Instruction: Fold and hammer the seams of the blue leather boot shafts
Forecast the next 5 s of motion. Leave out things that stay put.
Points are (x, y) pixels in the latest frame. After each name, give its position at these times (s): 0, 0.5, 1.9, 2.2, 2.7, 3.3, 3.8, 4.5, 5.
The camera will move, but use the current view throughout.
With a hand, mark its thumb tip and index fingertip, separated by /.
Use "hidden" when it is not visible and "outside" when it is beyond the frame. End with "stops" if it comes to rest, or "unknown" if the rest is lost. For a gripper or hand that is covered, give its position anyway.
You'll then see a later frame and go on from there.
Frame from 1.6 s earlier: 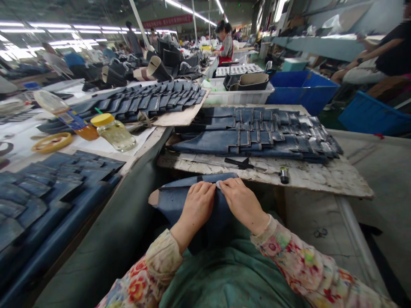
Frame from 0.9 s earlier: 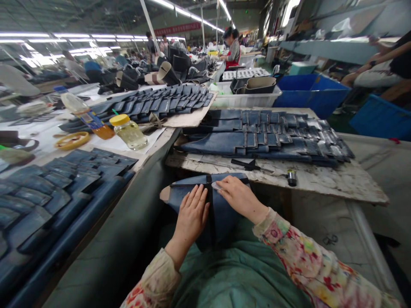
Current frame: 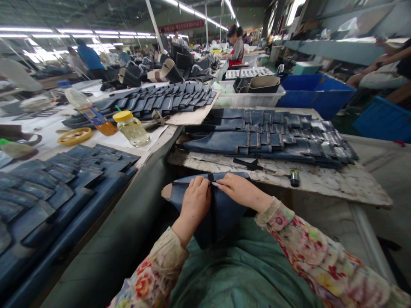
blue leather boot shaft: (214, 207) (212, 204) (206, 207) (205, 206) (203, 204) (210, 206) (214, 206) (213, 197) (216, 209)
small mallet with black grip: (266, 169) (266, 169) (266, 169) (266, 169) (266, 169) (266, 169) (266, 169) (276, 144) (189, 196)
small white folding tool: (216, 184) (213, 185) (200, 185) (190, 186) (171, 186) (204, 183) (282, 174) (287, 159) (234, 176)
left hand: (208, 186)/(209, 189) (206, 194)/(211, 188) (194, 196)/(197, 186) (184, 196)/(188, 187) (169, 196)/(172, 188) (176, 193)/(178, 185) (198, 195)/(199, 184) (230, 208)/(240, 194) (181, 217)/(181, 216)
right hand: (218, 186)/(216, 186) (217, 189)/(214, 187) (203, 190)/(199, 188) (193, 189)/(189, 187) (176, 190)/(172, 189) (207, 187)/(202, 186) (281, 174)/(278, 171) (276, 169)/(271, 166) (235, 179)/(217, 171)

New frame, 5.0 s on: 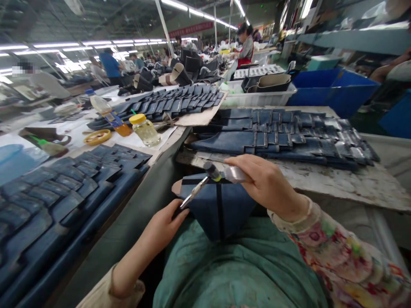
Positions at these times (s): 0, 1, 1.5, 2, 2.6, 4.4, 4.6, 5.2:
small mallet with black grip: (195, 192) (199, 196) (199, 194) (196, 184) (210, 193) (206, 200) (199, 195) (195, 186)
small white folding tool: (236, 174) (244, 204) (244, 204) (245, 204) (246, 207) (248, 210) (250, 207) (251, 208)
left hand: (188, 210)/(187, 210) (189, 210)/(190, 214) (191, 212)/(191, 202) (194, 212)/(194, 214) (203, 204)/(198, 217) (200, 214)/(195, 230) (196, 215)/(193, 229) (190, 211)/(188, 224)
right hand: (238, 176)/(221, 169) (251, 202)/(240, 196) (252, 202)/(240, 196) (252, 202)/(240, 196) (252, 203)/(241, 196) (254, 206)/(241, 198) stops

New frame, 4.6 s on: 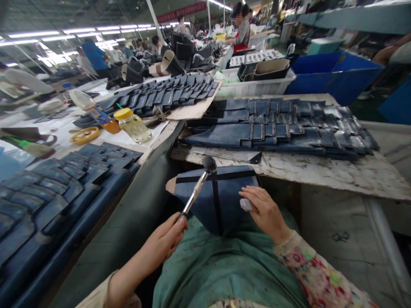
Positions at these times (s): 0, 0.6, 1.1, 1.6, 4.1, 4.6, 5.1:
blue leather boot shaft: (216, 198) (217, 200) (216, 198) (216, 197) (146, 27) (162, 121) (219, 184)
small mallet with black grip: (194, 194) (186, 186) (213, 163) (230, 158) hidden hidden hidden
small white folding tool: (247, 204) (248, 206) (246, 208) (264, 184) (306, 127) (262, 74) (257, 148)
left hand: (189, 218)/(188, 231) (182, 213)/(182, 226) (205, 171)/(199, 171) (212, 162)/(212, 157) unknown
right hand: (252, 204)/(239, 196) (252, 204)/(239, 197) (254, 205)/(240, 196) (258, 185)/(253, 178) (271, 135)/(264, 126) (231, 100)/(241, 100) (251, 155)/(259, 157)

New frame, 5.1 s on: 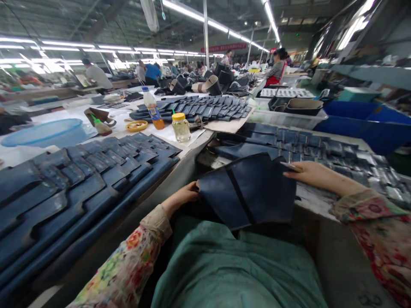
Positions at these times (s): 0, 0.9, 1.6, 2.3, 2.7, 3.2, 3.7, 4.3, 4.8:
blue leather boot shaft: (247, 190) (243, 210) (243, 209) (241, 206) (239, 204) (238, 204) (238, 206) (239, 208) (240, 209)
small white folding tool: (290, 167) (286, 209) (285, 211) (296, 192) (277, 189) (259, 185) (243, 184) stops
left hand: (201, 193)/(202, 183) (244, 191)/(245, 181) (265, 199)/(268, 189) (281, 200)/(279, 190) (274, 198)/(274, 190) (252, 194)/(255, 187) (236, 196)/(237, 186) (235, 196)/(235, 185) (238, 189)/(238, 187)
right hand: (283, 171)/(291, 175) (283, 209)/(279, 200) (282, 210)/(278, 199) (297, 197)/(294, 186) (284, 195)/(278, 188) (262, 193)/(257, 187) (247, 191)/(242, 184) (248, 190)/(243, 186) (249, 189)/(243, 186)

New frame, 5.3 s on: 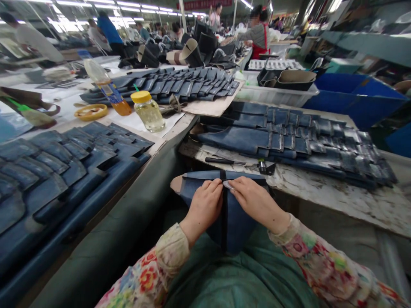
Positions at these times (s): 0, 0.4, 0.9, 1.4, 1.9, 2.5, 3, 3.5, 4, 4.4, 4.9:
small mallet with black grip: (236, 163) (236, 163) (236, 163) (236, 163) (236, 163) (236, 163) (238, 163) (234, 157) (195, 167) (208, 181) (221, 182)
small white folding tool: (227, 184) (222, 182) (222, 177) (213, 182) (186, 180) (219, 182) (242, 188) (242, 188) (247, 196) (248, 196) (249, 199)
left hand: (222, 194)/(225, 188) (219, 193)/(221, 188) (218, 196)/(220, 185) (208, 194)/(209, 183) (184, 190)/(185, 180) (190, 189)/(191, 182) (224, 162)/(222, 159) (227, 162)/(221, 160) (189, 199)/(189, 205) (198, 203)/(196, 209) (214, 198)/(207, 207)
right hand: (232, 190)/(227, 185) (228, 187)/(222, 182) (228, 184)/(221, 178) (218, 189)/(210, 184) (190, 185)/(187, 185) (224, 188)/(216, 183) (249, 199)/(240, 189) (249, 198)/(240, 188) (253, 208)/(245, 196) (255, 209)/(247, 197) (256, 210)/(247, 197)

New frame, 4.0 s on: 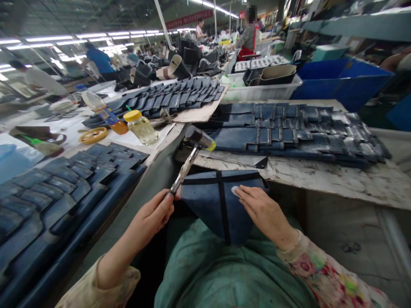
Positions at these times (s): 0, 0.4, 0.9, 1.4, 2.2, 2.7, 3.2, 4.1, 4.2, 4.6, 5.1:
small mallet with black grip: (184, 171) (199, 182) (212, 182) (227, 188) (189, 196) (169, 191) (155, 196) (214, 176) (221, 171) (235, 159) (226, 162)
small white folding tool: (236, 191) (236, 191) (237, 193) (238, 194) (240, 194) (241, 194) (240, 195) (243, 195) (243, 196) (243, 197) (257, 175)
left hand: (178, 199)/(182, 206) (189, 202)/(190, 209) (203, 197)/(199, 206) (217, 198)/(210, 207) (177, 211)/(173, 221) (161, 214)/(158, 222) (150, 220)/(148, 227) (202, 188)/(194, 189) (212, 180)/(203, 180) (232, 157)/(228, 154) (178, 189)/(175, 181)
right hand: (242, 201)/(234, 191) (244, 202)/(236, 192) (245, 203)/(236, 192) (246, 203)/(237, 192) (247, 206)/(239, 194) (248, 206)/(239, 194) (248, 206)/(240, 195) (250, 206)/(241, 194) (250, 206)/(241, 193) (250, 206)/(242, 193) (256, 184)/(257, 170)

